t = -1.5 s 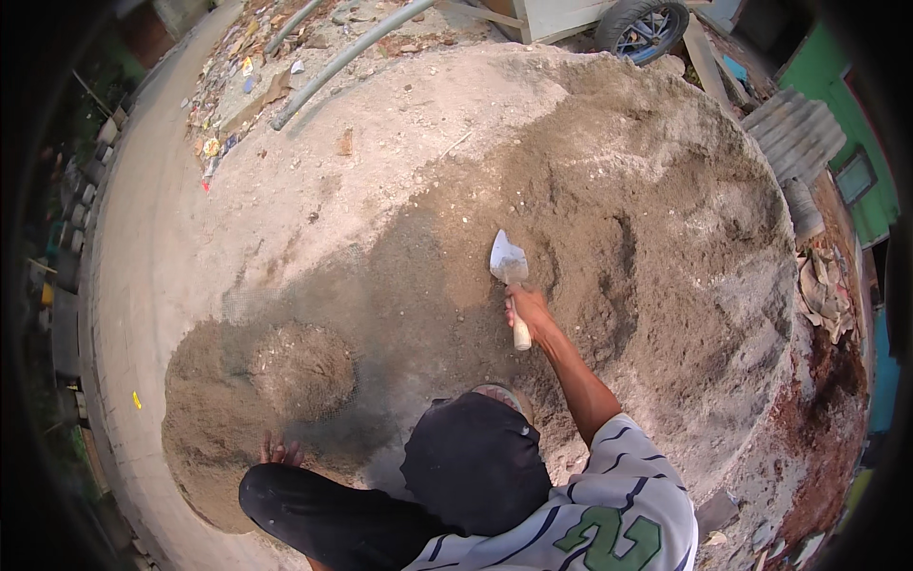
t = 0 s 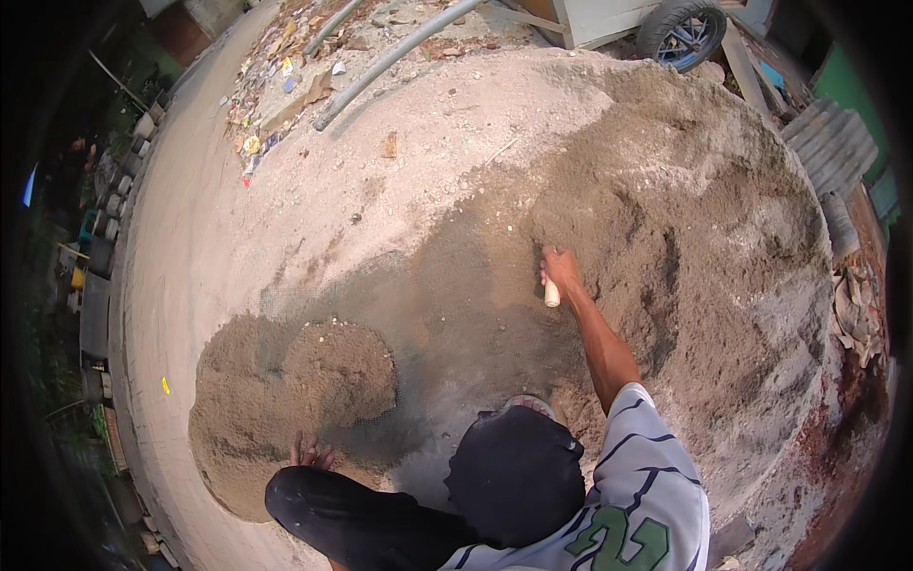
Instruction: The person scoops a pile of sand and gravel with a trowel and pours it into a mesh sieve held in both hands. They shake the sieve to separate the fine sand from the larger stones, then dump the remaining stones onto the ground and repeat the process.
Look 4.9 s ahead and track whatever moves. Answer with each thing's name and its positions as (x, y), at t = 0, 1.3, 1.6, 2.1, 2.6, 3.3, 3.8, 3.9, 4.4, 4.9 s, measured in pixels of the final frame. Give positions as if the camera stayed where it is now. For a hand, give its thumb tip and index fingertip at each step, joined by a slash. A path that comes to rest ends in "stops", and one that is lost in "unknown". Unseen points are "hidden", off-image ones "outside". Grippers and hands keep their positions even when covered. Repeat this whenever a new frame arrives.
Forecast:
metal trowel with pale handle: (551, 266) (582, 223) (451, 294) (636, 278) (589, 298) (640, 308) (602, 306) (556, 323) (503, 301) (501, 269)
green wire mesh sieve: (368, 350) (374, 350) (359, 362) (361, 360) (356, 366) (361, 361) (357, 369) (361, 364) (348, 370) (344, 362)
left hand: (312, 448)/(298, 433) (311, 446)/(303, 433) (315, 439)/(304, 426) (313, 442)/(303, 430) (317, 443)/(305, 429) (315, 443)/(303, 428) (310, 442)/(302, 430) (310, 439)/(304, 429) (307, 436)/(304, 427) (308, 423)/(306, 414)
right hand: (550, 251)/(549, 257) (573, 224)/(575, 232) (473, 313)/(484, 309) (632, 270)/(629, 277) (586, 295)/(585, 301) (640, 301)/(635, 305) (600, 309)/(602, 317) (550, 331)/(554, 335) (511, 328)/(524, 318) (416, 255)/(431, 245)

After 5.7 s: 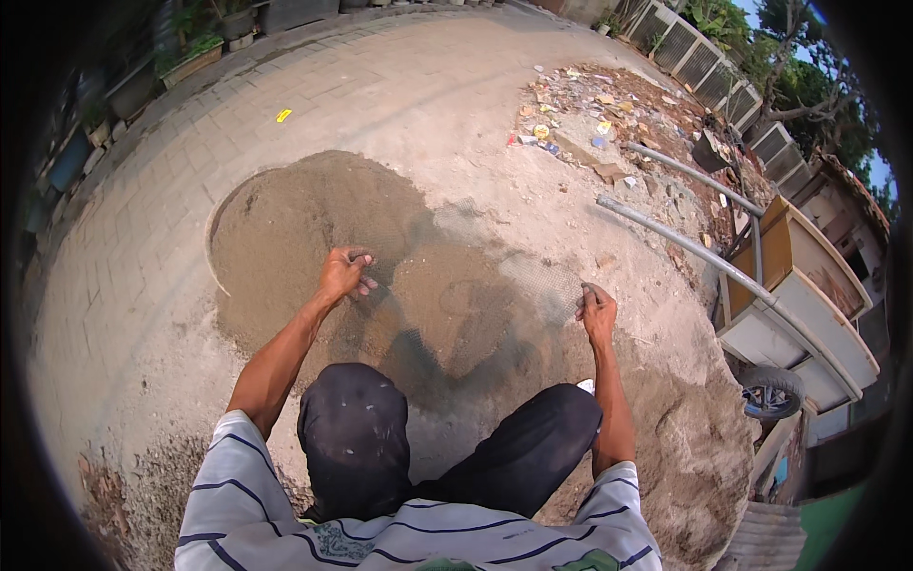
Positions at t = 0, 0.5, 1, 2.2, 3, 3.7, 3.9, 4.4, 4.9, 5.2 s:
green wire mesh sieve: (459, 303) (405, 179) (335, 200) (303, 190) (287, 198) (295, 192) (285, 189) (270, 196) (287, 189) (300, 188)
left hand: (368, 255)/(371, 254) (261, 153)/(264, 150) (212, 185)/(214, 182) (191, 206)/(192, 203) (180, 204)/(181, 200) (175, 202)/(177, 198) (180, 206)/(181, 202) (169, 216)/(169, 212) (174, 213)/(173, 209) (184, 214)/(184, 210)
right hand: (587, 288)/(581, 286) (592, 179)/(587, 173) (516, 131)/(509, 125) (457, 136)/(453, 131) (441, 130)/(436, 126) (441, 108)/(435, 103) (451, 123)/(446, 118) (428, 127)/(424, 121) (456, 139)/(454, 132) (454, 133)/(451, 126)

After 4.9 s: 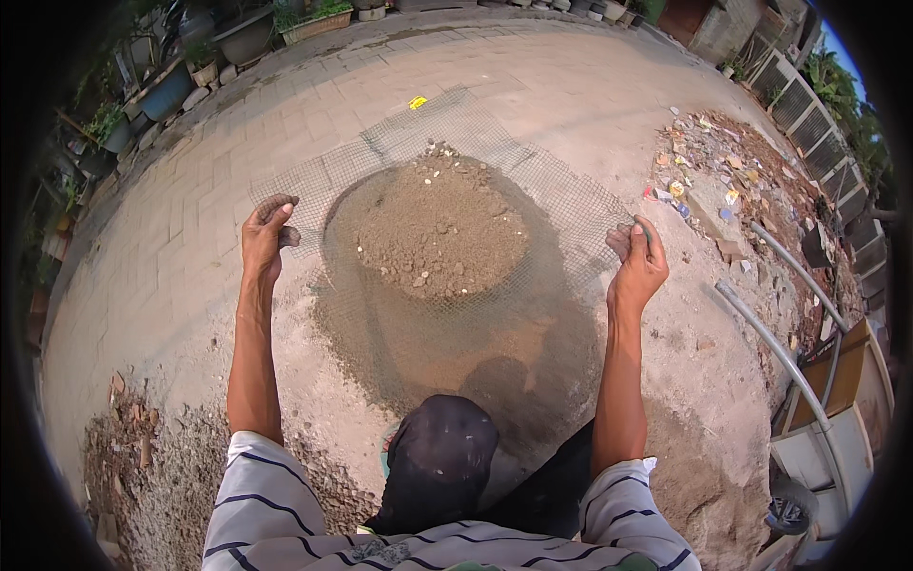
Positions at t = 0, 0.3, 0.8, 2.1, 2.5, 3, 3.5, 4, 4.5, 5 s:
green wire mesh sieve: (439, 226) (453, 227) (436, 224) (457, 228) (459, 220) (462, 224) (445, 229) (433, 226) (448, 226) (457, 247)
left hand: (289, 208)/(287, 200) (301, 211)/(299, 204) (284, 207)/(283, 201) (296, 204)/(294, 196) (283, 199)/(285, 190) (291, 196)/(296, 185) (298, 195)/(301, 186) (276, 185)/(281, 178) (282, 178)/(284, 171) (291, 197)/(293, 190)
right hand: (631, 221)/(628, 210) (630, 214)/(627, 202) (619, 208)/(615, 197) (628, 222)/(626, 212) (628, 212)/(624, 202) (625, 205)/(623, 194) (632, 182)/(628, 172) (615, 195)/(611, 185) (634, 190)/(628, 180) (628, 199)/(625, 190)

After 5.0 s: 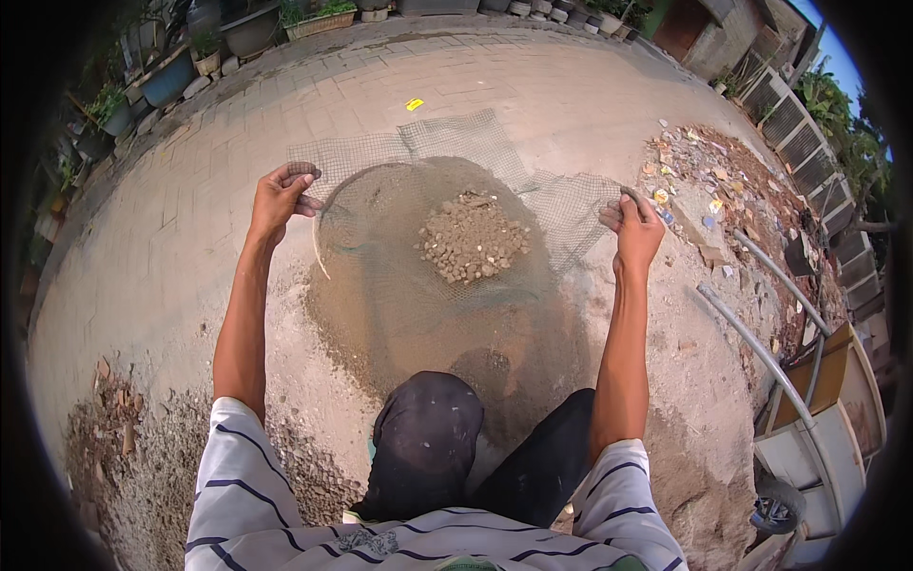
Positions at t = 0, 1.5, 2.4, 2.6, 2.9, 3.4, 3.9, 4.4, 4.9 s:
green wire mesh sieve: (461, 231) (443, 213) (380, 232) (334, 255) (261, 318) (174, 436) (88, 458) (76, 452) (126, 296)
left hand: (305, 177)/(306, 171) (304, 182)/(305, 176) (245, 207)/(248, 199) (216, 257)/(217, 249) (195, 360)/(193, 351) (210, 459)/(210, 452) (158, 492)/(156, 481) (144, 507)/(147, 501) (106, 403)/(104, 387)
right hand: (619, 196)/(617, 189) (640, 205)/(637, 195) (572, 192)/(568, 184) (485, 179)/(482, 167) (334, 169)/(327, 161) unknown

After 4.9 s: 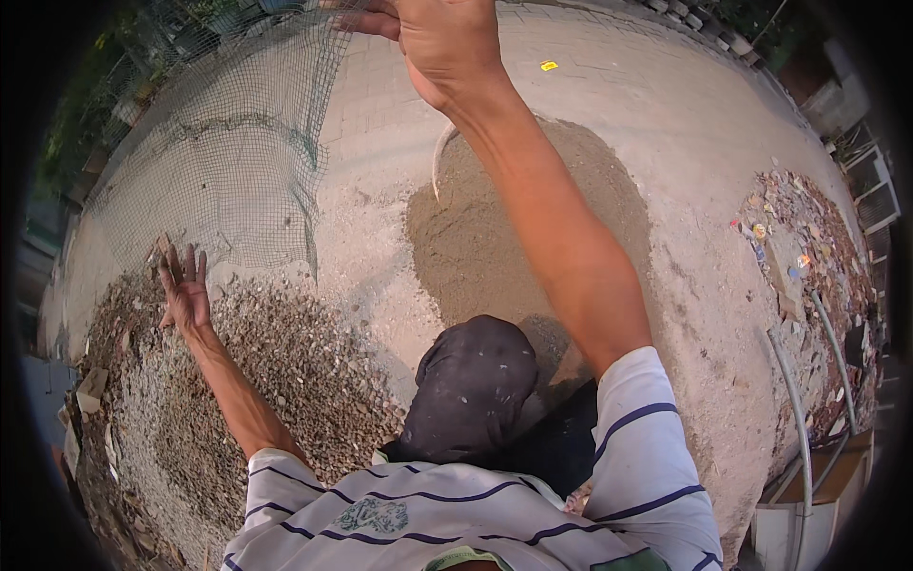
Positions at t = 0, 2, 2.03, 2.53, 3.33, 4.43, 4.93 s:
metal trowel with pale handle: hidden outside outside (608, 568) (476, 551) outside (477, 535)
green wire mesh sieve: (228, 157) (702, 347) (701, 346) (711, 360) (703, 349) (693, 346) (694, 340)
left hand: (159, 270)/(162, 255) (690, 279)/(681, 258) (690, 279)/(682, 258) (698, 300)/(695, 285) (692, 285)/(690, 270) (697, 290)/(684, 262) (694, 250)/(689, 238)
right hand: outside outside outside outside (481, 546)/(477, 546) outside (486, 534)/(476, 530)

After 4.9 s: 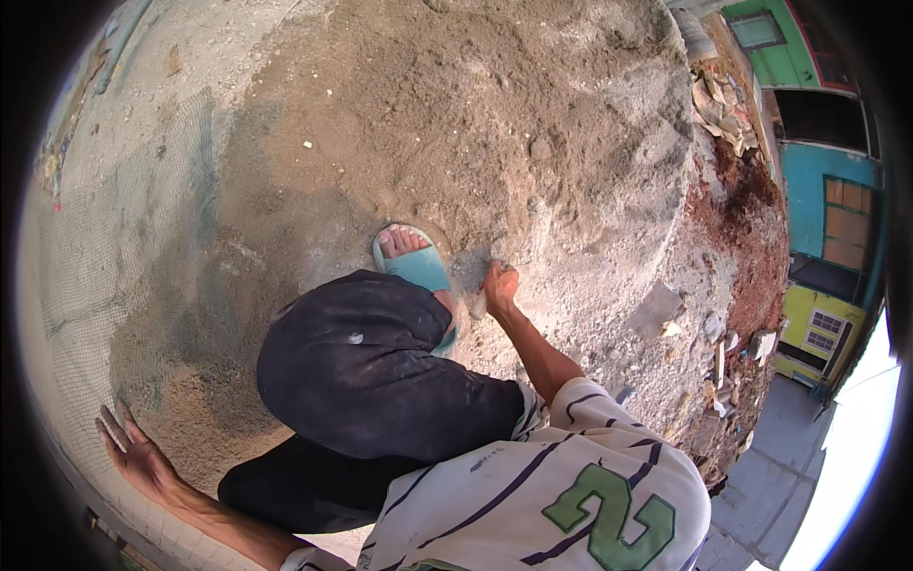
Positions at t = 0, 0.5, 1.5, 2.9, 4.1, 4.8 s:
metal trowel with pale handle: (495, 267) (515, 154) (508, 330) (419, 236) (306, 237) (409, 191)
green wire mesh sieve: (135, 257) (144, 238) (189, 175) (120, 228) (110, 260) (129, 248)
left hand: (108, 434)/(102, 415) (103, 357)/(101, 335) (130, 264)/(135, 250) (102, 337)/(106, 323) (107, 359)/(108, 341) (108, 357)/(108, 338)
right hand: (490, 261)/(490, 268) (491, 163)/(495, 180) (508, 335)/(502, 344) (410, 228)/(411, 234) (315, 239)/(330, 243) (426, 192)/(443, 196)

